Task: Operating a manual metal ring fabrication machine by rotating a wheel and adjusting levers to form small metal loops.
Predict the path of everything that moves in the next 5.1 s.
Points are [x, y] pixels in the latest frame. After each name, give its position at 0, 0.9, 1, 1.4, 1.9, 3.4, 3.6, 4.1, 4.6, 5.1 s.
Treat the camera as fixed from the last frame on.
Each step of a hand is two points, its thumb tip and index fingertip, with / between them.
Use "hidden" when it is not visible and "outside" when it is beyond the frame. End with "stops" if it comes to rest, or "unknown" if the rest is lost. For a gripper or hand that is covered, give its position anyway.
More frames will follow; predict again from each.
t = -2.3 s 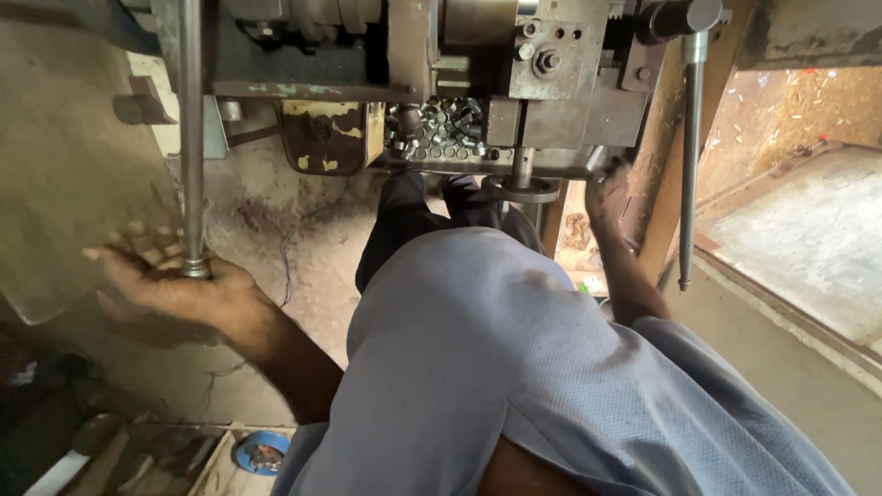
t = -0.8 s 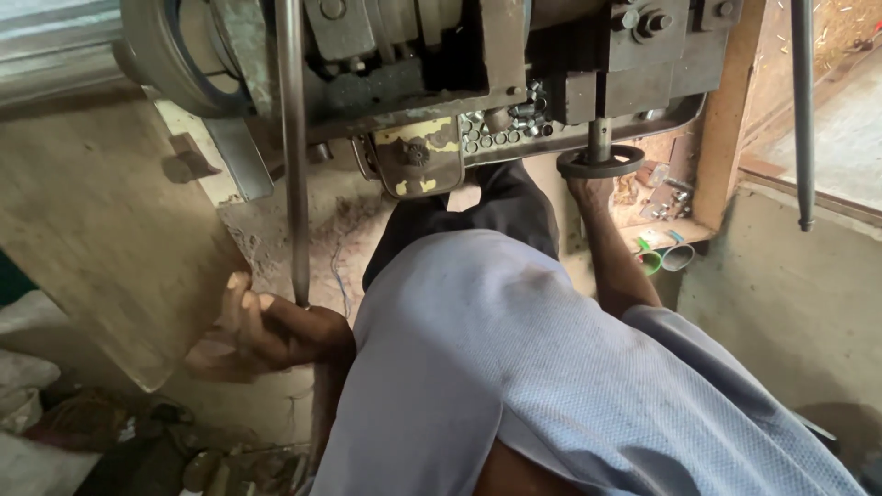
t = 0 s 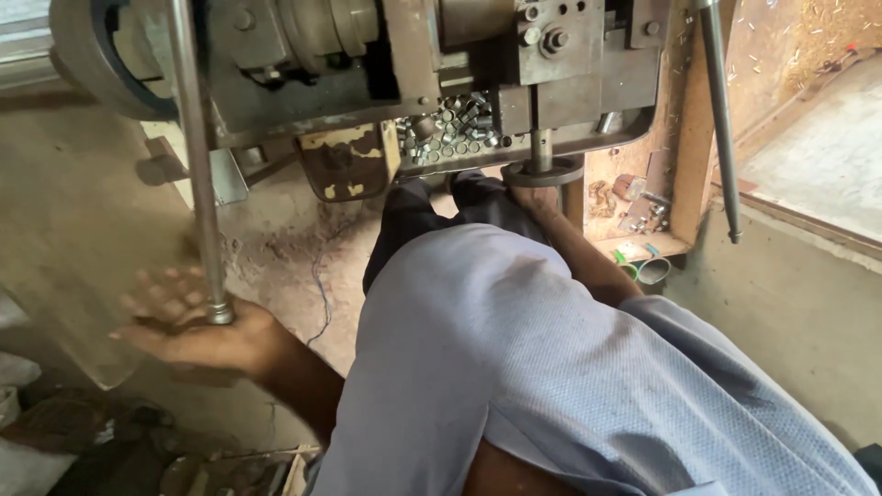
long steel lever with ringed tip: [200, 165] [154, 112] [149, 108] [148, 109] [154, 113] [147, 117] [147, 119] [139, 114] [156, 123] [141, 120]
left hand: [119, 337]/[122, 295] [111, 300]/[72, 301] [111, 279]/[66, 295] [107, 273]/[69, 289] [111, 289]/[75, 288] [114, 264]/[76, 287] [114, 263]/[76, 286] [105, 260]/[63, 281] [130, 295]/[86, 291] [105, 281]/[52, 287]
right hand: [509, 166]/[515, 171] [490, 175]/[498, 176] [486, 177]/[491, 181] [547, 181]/[542, 176] [566, 182]/[555, 173] [610, 143]/[568, 177] [612, 144]/[570, 150] [506, 173]/[507, 173] [515, 171]/[518, 165] [545, 181]/[539, 168]

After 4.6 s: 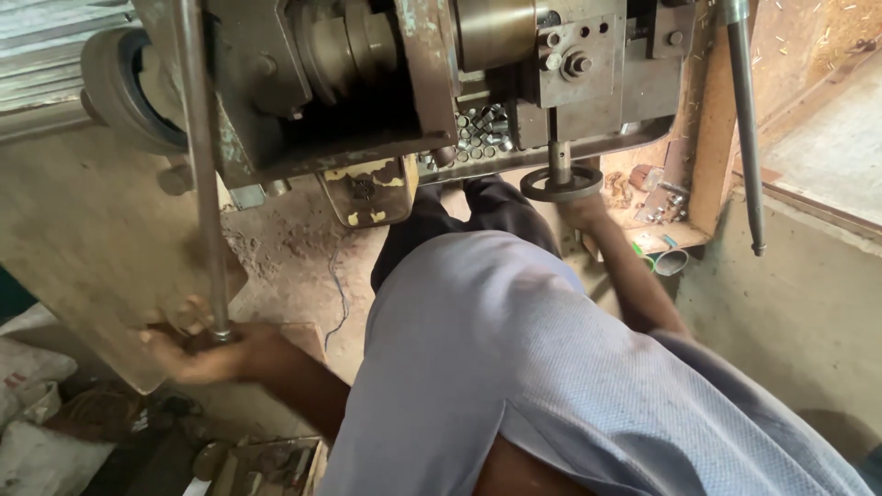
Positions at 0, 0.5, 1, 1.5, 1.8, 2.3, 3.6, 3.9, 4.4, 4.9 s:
left hand: [188, 335]/[149, 333] [167, 325]/[121, 333] [168, 322]/[127, 331] [166, 307]/[133, 327] [179, 323]/[136, 325] [193, 304]/[133, 329] [137, 356]/[110, 323] [159, 347]/[135, 321] [170, 333]/[133, 327] [177, 319]/[134, 332]
right hand: [542, 189]/[545, 182] [573, 202]/[568, 187] [619, 168]/[584, 174] [633, 161]/[590, 161] [620, 171]/[588, 200] [578, 203]/[570, 207] [629, 165]/[590, 179] [633, 165]/[592, 171] [591, 177]/[568, 201] [552, 204]/[543, 215]

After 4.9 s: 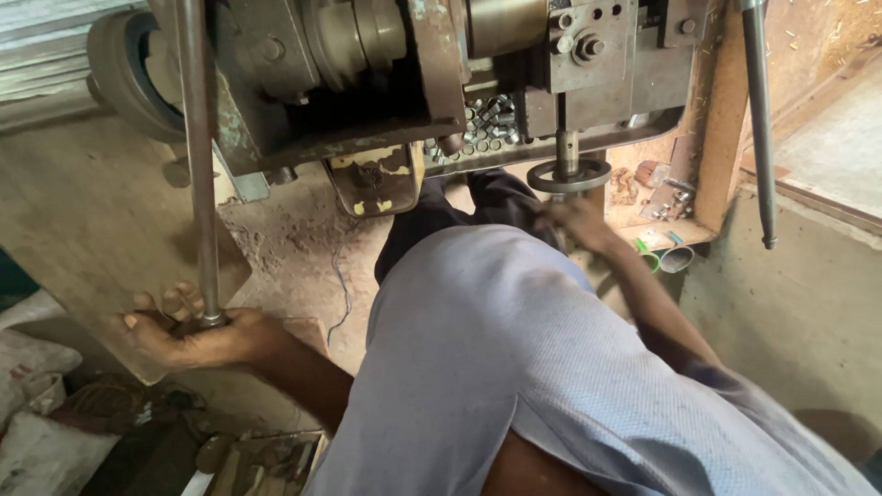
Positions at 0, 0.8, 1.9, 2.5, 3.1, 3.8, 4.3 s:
left hand: [182, 304]/[139, 316] [161, 311]/[123, 304] [181, 306]/[137, 314] [185, 304]/[141, 322] [178, 302]/[134, 316] [185, 316]/[138, 316] [174, 316]/[139, 317]
right hand: [559, 200]/[550, 211] [551, 194]/[550, 191] [623, 168]/[590, 194] [545, 203]/[539, 212] [595, 192]/[585, 193] [646, 158]/[602, 165] [644, 155]/[601, 173]

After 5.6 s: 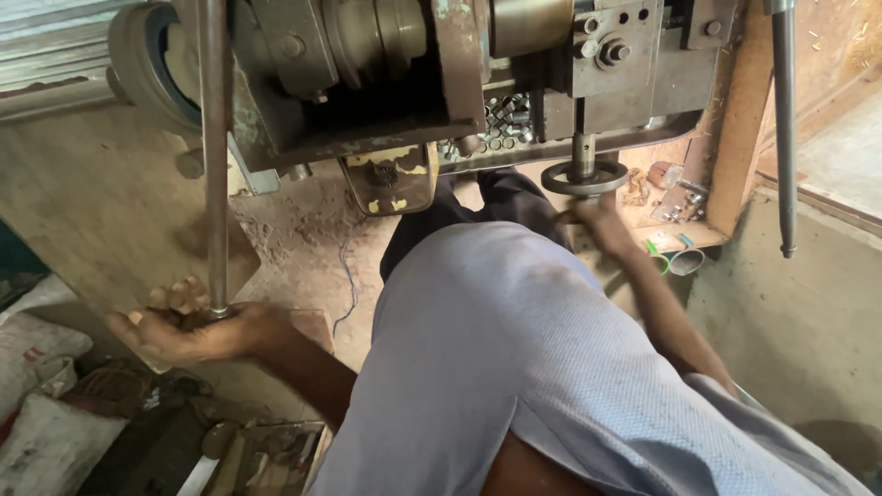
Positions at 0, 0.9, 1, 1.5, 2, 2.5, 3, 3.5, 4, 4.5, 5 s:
left hand: [182, 296]/[137, 312] [176, 305]/[136, 310] [172, 305]/[136, 310] [182, 299]/[139, 311] [177, 309]/[146, 304] [180, 302]/[137, 314] [177, 303]/[135, 310] [172, 302]/[135, 312] [176, 301]/[139, 318] [181, 291]/[137, 314] [215, 303]/[174, 330]
right hand: [569, 206]/[566, 208] [651, 158]/[606, 173] [650, 158]/[606, 174] [575, 177]/[568, 188] [549, 200]/[545, 200] [581, 204]/[573, 205] [619, 192]/[602, 201] [661, 166]/[621, 183] [655, 163]/[607, 184] [579, 187]/[577, 193] [579, 184]/[566, 176]

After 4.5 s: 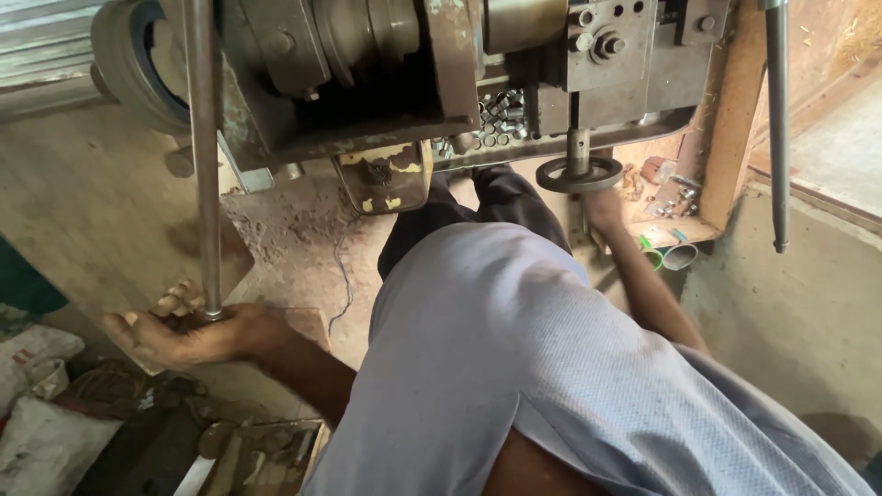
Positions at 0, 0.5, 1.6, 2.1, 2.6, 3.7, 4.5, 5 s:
long steel lever with ringed tip: [205, 158] [225, 160] [211, 159] stops
left hand: [178, 292]/[133, 315] [212, 304]/[171, 331] [174, 302]/[136, 315] [176, 315]/[139, 316] [180, 300]/[140, 313] [164, 317]/[142, 306] [171, 298]/[137, 314] [176, 299]/[143, 315]
right hand: [577, 185]/[575, 191] [577, 182]/[564, 174] [651, 165]/[616, 180] [652, 159]/[600, 171] [562, 189]/[577, 179] [587, 194]/[580, 187] [655, 158]/[604, 175] [641, 164]/[598, 184]

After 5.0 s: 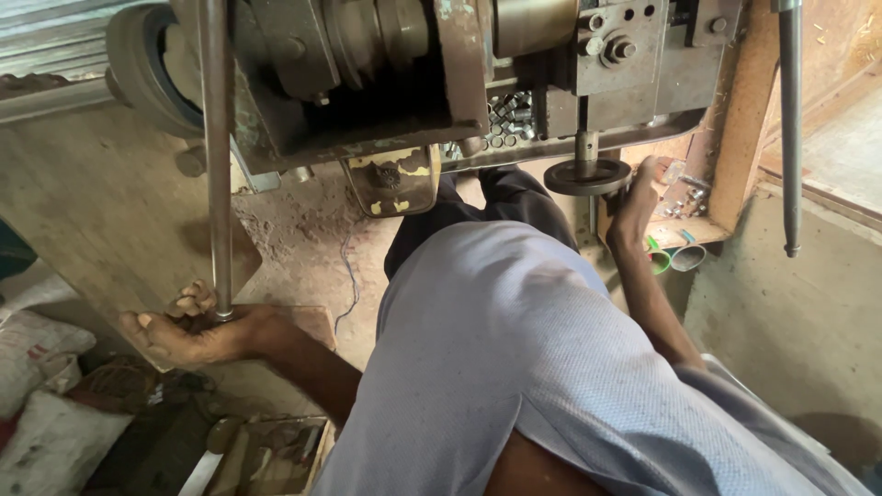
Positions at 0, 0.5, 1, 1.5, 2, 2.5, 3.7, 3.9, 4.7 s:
left hand: [180, 298]/[148, 313] [189, 301]/[147, 318] [182, 301]/[133, 320] [178, 300]/[142, 310] [167, 317]/[132, 315] [170, 318]/[144, 312] [184, 290]/[134, 319] [176, 304]/[142, 315] [168, 305]/[138, 315]
right hand: [645, 162]/[602, 182] [601, 198]/[587, 203] [550, 191]/[547, 189] [571, 191]/[559, 199] [659, 158]/[607, 167] [656, 156]/[602, 164] [551, 196]/[553, 198] [594, 191]/[585, 185] [654, 158]/[608, 164]

